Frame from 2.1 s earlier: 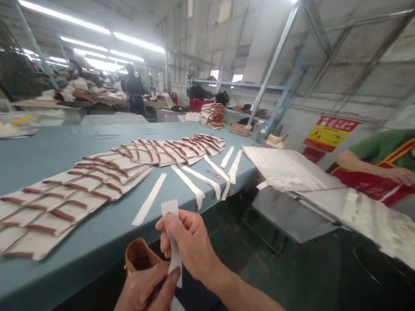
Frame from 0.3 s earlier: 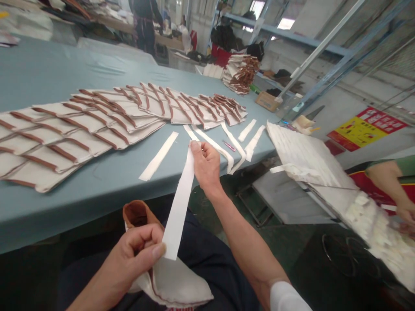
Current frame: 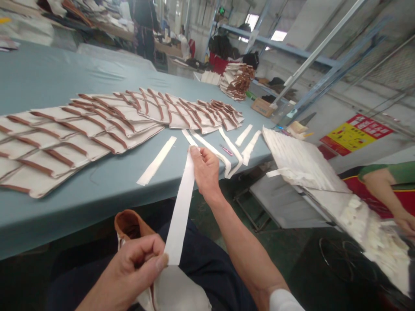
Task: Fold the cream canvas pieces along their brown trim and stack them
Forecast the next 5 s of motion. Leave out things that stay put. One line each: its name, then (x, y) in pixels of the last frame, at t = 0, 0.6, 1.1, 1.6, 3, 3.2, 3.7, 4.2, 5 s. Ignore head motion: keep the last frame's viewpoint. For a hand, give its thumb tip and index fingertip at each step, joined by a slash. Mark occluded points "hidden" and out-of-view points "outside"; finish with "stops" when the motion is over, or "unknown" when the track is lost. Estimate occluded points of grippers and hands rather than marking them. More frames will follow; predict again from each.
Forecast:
cream canvas piece with brown trim: (170, 287) (151, 287) (131, 287) hidden (118, 269) (116, 275) (113, 275) (112, 278) (112, 273)
white fabric strip: (181, 207) (177, 205) (151, 230) (137, 233) (136, 255) (136, 253) (134, 249) (134, 248) (137, 254)
right hand: (189, 143)/(188, 157) (176, 146)/(170, 160) (136, 217)/(123, 206) (121, 228)/(145, 230) (129, 251)/(150, 255) (128, 251)/(150, 254) (122, 249)/(146, 252) (118, 248)/(143, 251) (108, 249)/(140, 248)

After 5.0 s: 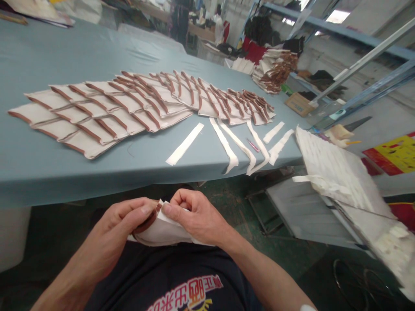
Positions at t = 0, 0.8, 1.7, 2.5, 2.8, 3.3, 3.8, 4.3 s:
cream canvas piece with brown trim: (154, 232) (153, 243) (159, 238) (166, 252) (165, 231) (172, 233) (174, 226) (174, 241)
white fabric strip: (172, 221) (172, 228) (174, 232) (204, 280) (215, 286) (192, 286) (196, 276) (198, 282)
right hand: (151, 210)/(172, 217) (145, 217)/(168, 222) (147, 227)/(171, 225) (173, 208)/(182, 215) (176, 239)/(175, 213) (173, 232)/(191, 228) (173, 226)/(187, 223) (178, 224)/(183, 226)

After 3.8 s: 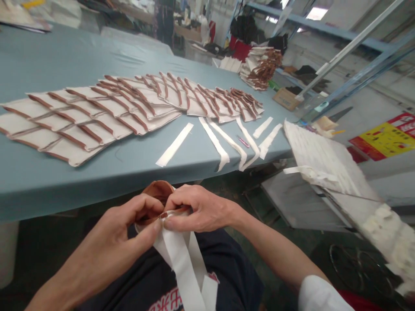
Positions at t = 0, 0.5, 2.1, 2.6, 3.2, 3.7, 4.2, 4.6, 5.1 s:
cream canvas piece with brown trim: (162, 226) (163, 241) hidden hidden (164, 243) (133, 253) (127, 261) (119, 263) (126, 238)
white fabric strip: (185, 272) (188, 278) hidden hidden (182, 258) (163, 264) (151, 268) (148, 276) (142, 268)
left hand: (162, 218)/(162, 222) (165, 226)/(165, 237) unknown

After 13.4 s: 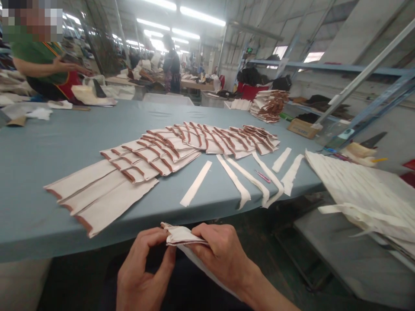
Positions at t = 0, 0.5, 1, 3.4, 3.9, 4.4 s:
cream canvas piece with brown trim: (191, 251) (180, 240) (180, 263) (148, 294) (153, 286) (185, 271)
right hand: (186, 242)/(191, 242) (171, 259)/(191, 247) (176, 274)/(185, 253) (150, 292)/(154, 274) (161, 283)/(156, 283) (190, 233)/(191, 228)

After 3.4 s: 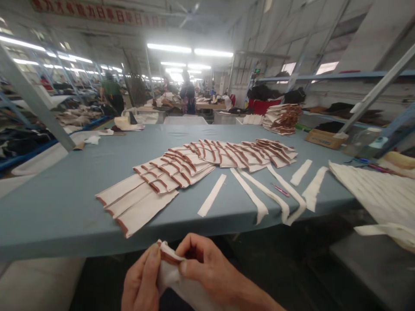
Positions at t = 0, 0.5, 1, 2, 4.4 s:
cream canvas piece with brown trim: (178, 278) (180, 279) (205, 275) (200, 275) (224, 287)
white fabric strip: (212, 195) (212, 195) (212, 195) (215, 193) (199, 244)
right hand: (180, 275)/(182, 264) (186, 276)/(182, 275) (209, 240)/(209, 237) (205, 207)/(208, 210) (210, 193)/(222, 213)

